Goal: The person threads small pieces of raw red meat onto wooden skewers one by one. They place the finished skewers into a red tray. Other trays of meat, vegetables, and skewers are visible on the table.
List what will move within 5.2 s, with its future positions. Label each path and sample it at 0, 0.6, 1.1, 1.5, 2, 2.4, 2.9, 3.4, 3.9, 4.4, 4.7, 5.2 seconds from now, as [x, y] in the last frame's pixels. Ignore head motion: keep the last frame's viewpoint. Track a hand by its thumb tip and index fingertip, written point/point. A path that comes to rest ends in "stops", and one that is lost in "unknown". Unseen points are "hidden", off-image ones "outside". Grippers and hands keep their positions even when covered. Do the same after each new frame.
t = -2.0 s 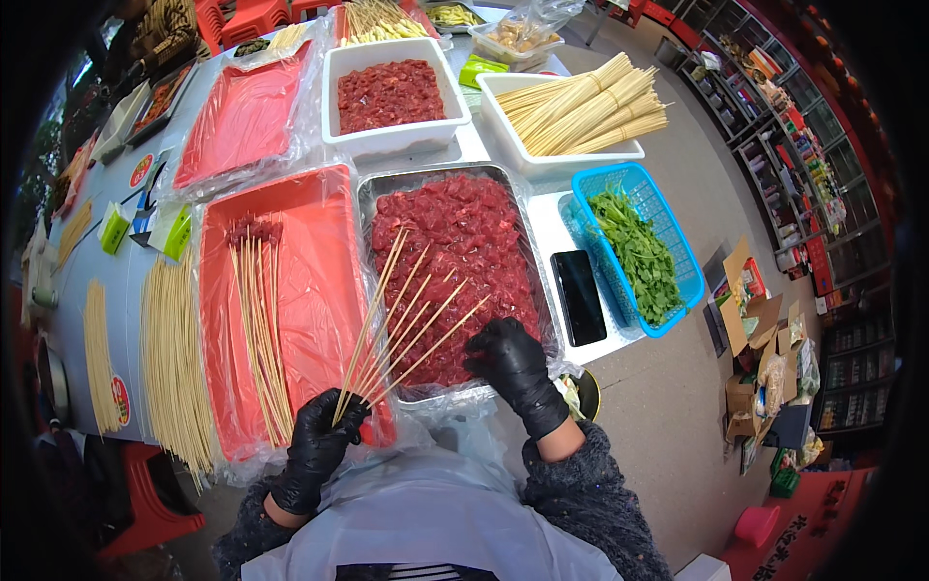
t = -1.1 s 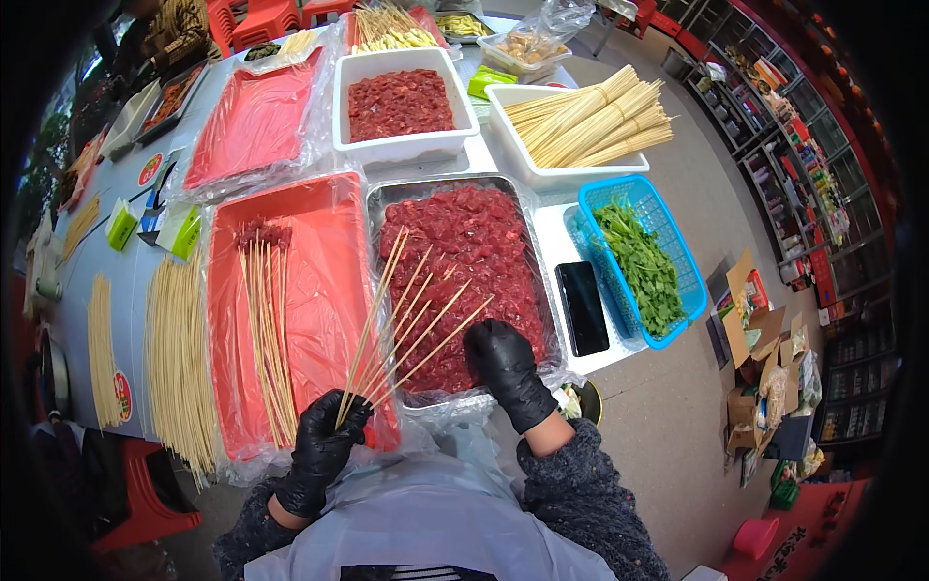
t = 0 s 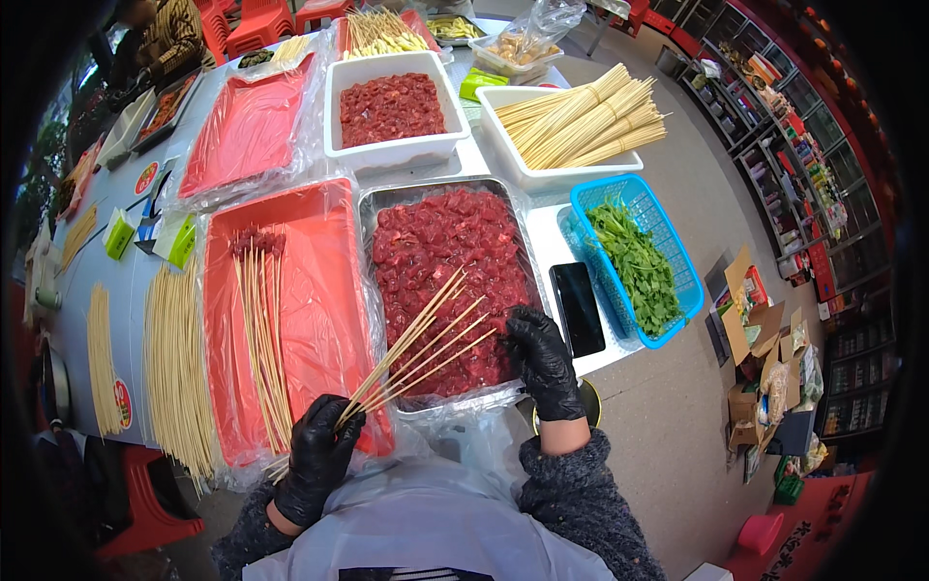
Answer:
bunch of wooden skewers with meat: [398, 370] [396, 376] [397, 376] [407, 374] [417, 364] [399, 356] [399, 354] [396, 367] [398, 371] [403, 375] [407, 371] [403, 356]
left hand: [357, 417]/[355, 413] [353, 426]/[351, 416] [358, 425]/[354, 417] [365, 425]/[364, 417] [385, 428]/[388, 423] [369, 421]/[373, 413] [364, 420]/[368, 412] [357, 418]/[359, 406] [358, 423]/[362, 407] [361, 426]/[368, 411] [371, 422]/[375, 411] [362, 418]/[377, 412]
right hand: [511, 325]/[511, 313] [509, 336]/[508, 320] [502, 339]/[502, 321] [492, 338]/[492, 325] [477, 330]/[476, 317] [479, 334]/[478, 329] [473, 332]/[473, 323] [511, 319]/[509, 304] [504, 327]/[504, 311] [498, 335]/[498, 321] [497, 332]/[493, 318] [484, 321]/[485, 309]

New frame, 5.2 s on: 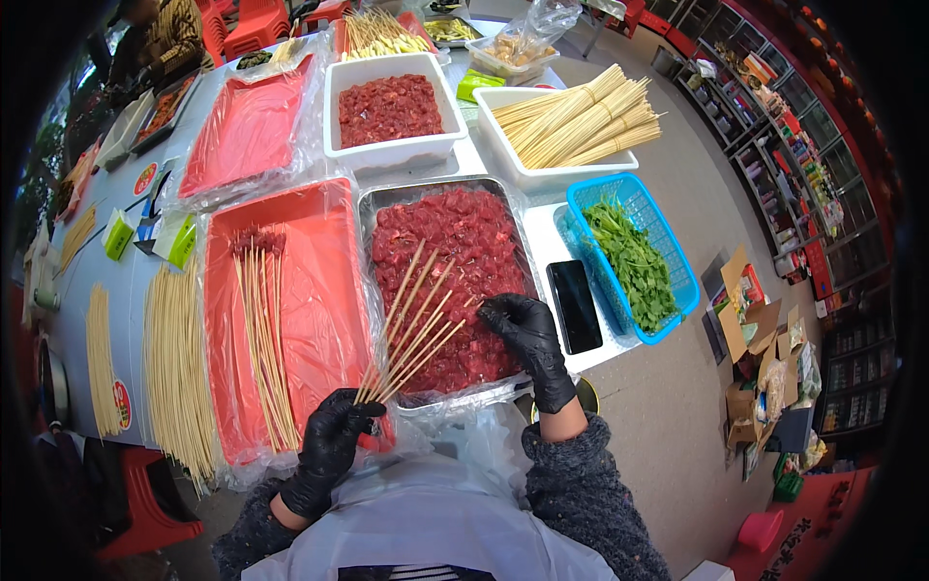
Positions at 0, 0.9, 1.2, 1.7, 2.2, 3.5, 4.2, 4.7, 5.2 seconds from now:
bunch of wooden skewers with meat: [404, 353] [389, 353] [400, 365] [403, 374] [403, 375] [414, 367] [401, 359] [397, 360] [392, 370]
left hand: [364, 414]/[378, 408] [354, 412]/[362, 398] [362, 419]/[365, 408] [366, 421]/[370, 408] [367, 421]/[370, 408] [376, 417]/[380, 404] [363, 412]/[375, 406] stops
right hand: [483, 318]/[484, 307] [473, 334]/[467, 322] [506, 322]/[499, 304] [512, 321]/[502, 305] [509, 323]/[501, 308] [488, 326]/[481, 323] [490, 332]/[486, 321] [487, 333]/[484, 318] [512, 304]/[505, 293]

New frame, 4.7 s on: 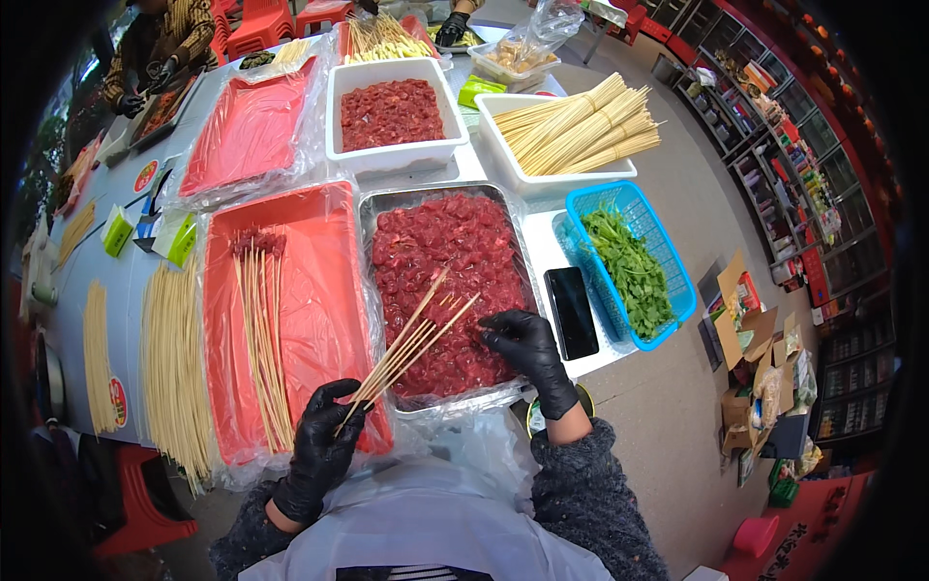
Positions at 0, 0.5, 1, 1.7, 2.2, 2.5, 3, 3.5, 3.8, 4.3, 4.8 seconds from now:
right hand: [485, 338]/[482, 323] [510, 309]/[503, 298] [501, 315]/[496, 305] [493, 324]/[486, 317] [493, 320]/[484, 313] [490, 324]/[483, 320] [473, 347]/[477, 333] [471, 358]/[472, 349] [463, 359]/[463, 351] [503, 319]/[500, 310] [504, 320]/[500, 311]

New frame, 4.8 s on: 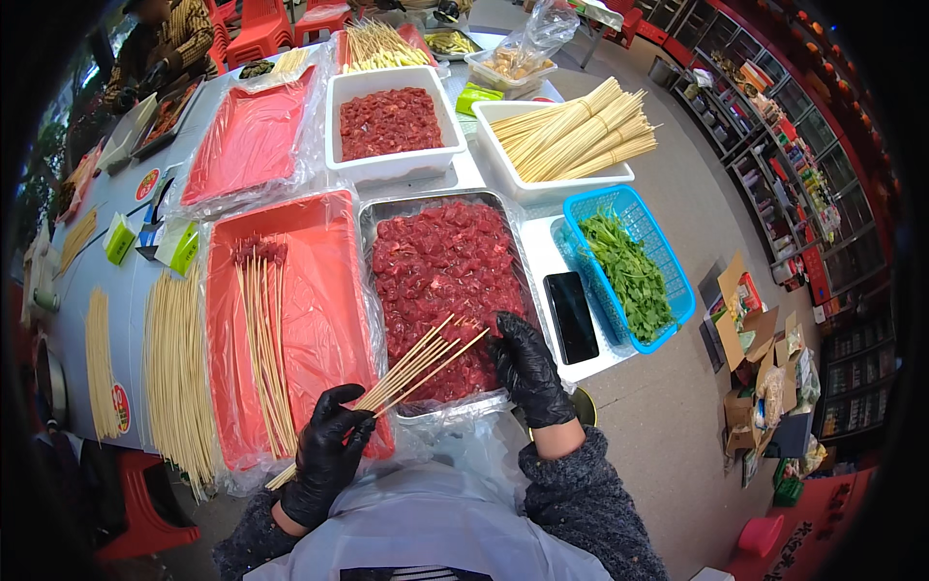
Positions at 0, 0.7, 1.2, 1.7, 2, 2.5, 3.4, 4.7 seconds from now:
bunch of wooden skewers with meat: [396, 381] [400, 381] [282, 313] [294, 338] stops
bunch of bare wooden skewers: hidden hidden hidden hidden hidden hidden [158, 324] [372, 376]
left hand: [368, 425]/[368, 413] [380, 422]/[380, 403] [291, 370]/[283, 344] [302, 367]/[286, 334] [360, 456]/[358, 431] [215, 422]/[224, 407] [163, 376]/[157, 363] [341, 459]/[346, 445]
right hand: [503, 325]/[499, 317] [488, 334]/[484, 333] [499, 332]/[491, 330] [498, 340]/[490, 336] [491, 345]/[483, 341] [509, 334]/[499, 333] [473, 340]/[474, 328] [484, 331]/[469, 322]

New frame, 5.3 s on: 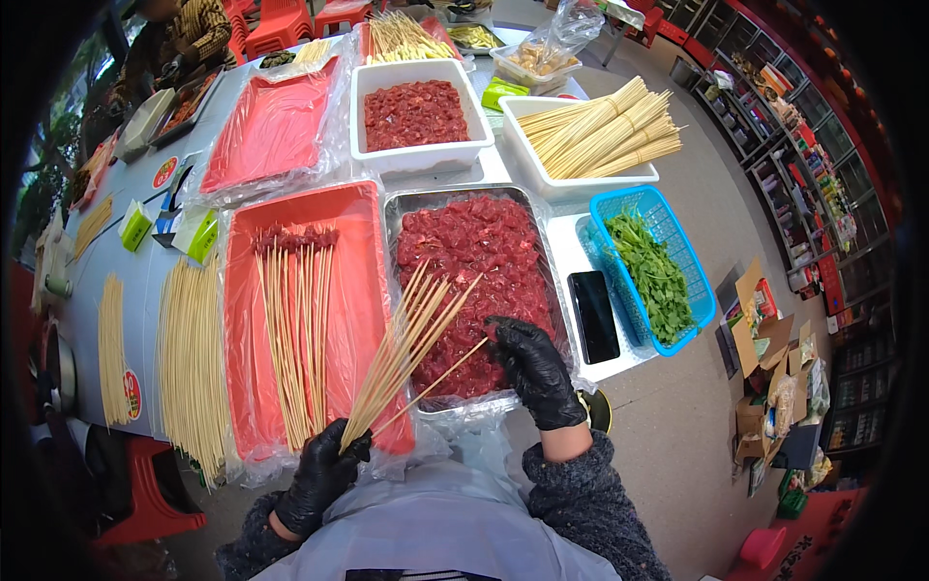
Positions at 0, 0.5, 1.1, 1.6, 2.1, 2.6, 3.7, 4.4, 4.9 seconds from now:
bunch of bare wooden skewers: [393, 365] [392, 363] [395, 364] [408, 364] [416, 361] [407, 362] [406, 364] [406, 366] [395, 357]
left hand: [364, 442]/[364, 436] [362, 441]/[363, 437] [366, 442]/[368, 434] [378, 441]/[378, 435] [382, 434]/[389, 423] [377, 435]/[385, 428] [372, 434]/[376, 430] [376, 435]/[378, 428] [380, 425]/[382, 418]
right hand: [502, 331]/[491, 323] [505, 326]/[497, 314] [494, 337]/[491, 319] [497, 332]/[491, 317] [497, 333]/[489, 329] [509, 276]/[507, 269] [524, 316]/[519, 303] [507, 328]/[510, 311] [499, 328]/[512, 289]

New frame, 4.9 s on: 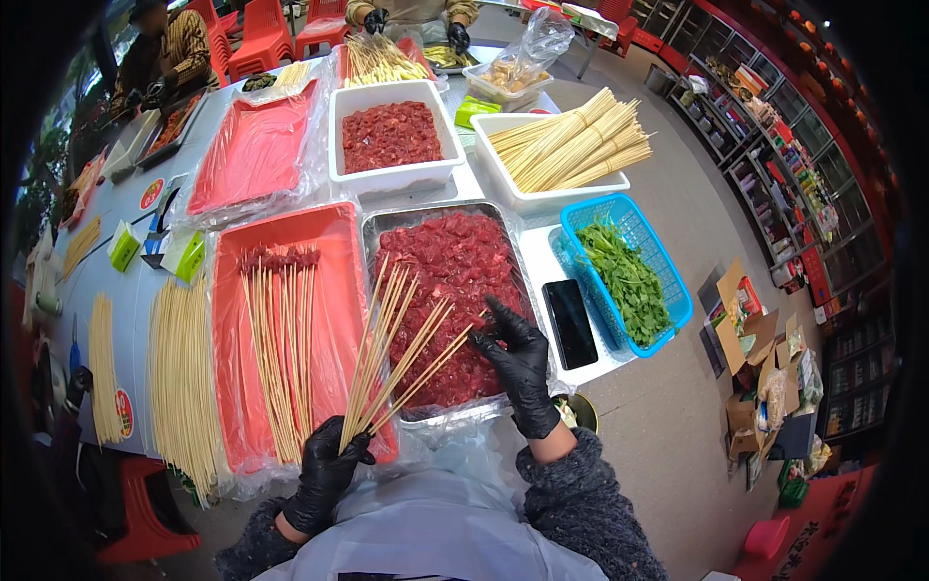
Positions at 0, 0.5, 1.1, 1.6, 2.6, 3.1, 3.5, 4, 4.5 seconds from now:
bunch of bare wooden skewers: [377, 370] [381, 373] [249, 366] [232, 346] [224, 340] [234, 358] [221, 358] [261, 395] [235, 429]
single wooden skewer: [415, 388] [419, 384] [396, 393] [410, 398] [404, 408] [404, 408] [413, 404] [421, 407] [435, 402]
left hand: [365, 436]/[367, 429] [369, 438]/[370, 428] [267, 391]/[276, 385] [244, 366]/[247, 361] [235, 362]/[232, 355] [247, 385]/[258, 375] [230, 413]/[240, 401] [272, 460]/[258, 433] [235, 481]/[229, 475]
right hand: [475, 338]/[486, 300] [469, 341]/[477, 304] [504, 324]/[505, 301] [515, 319]/[515, 298] [513, 322]/[512, 300] [513, 318]/[513, 297] [516, 318]/[516, 296] [525, 318]/[527, 295] [543, 319]/[545, 292]

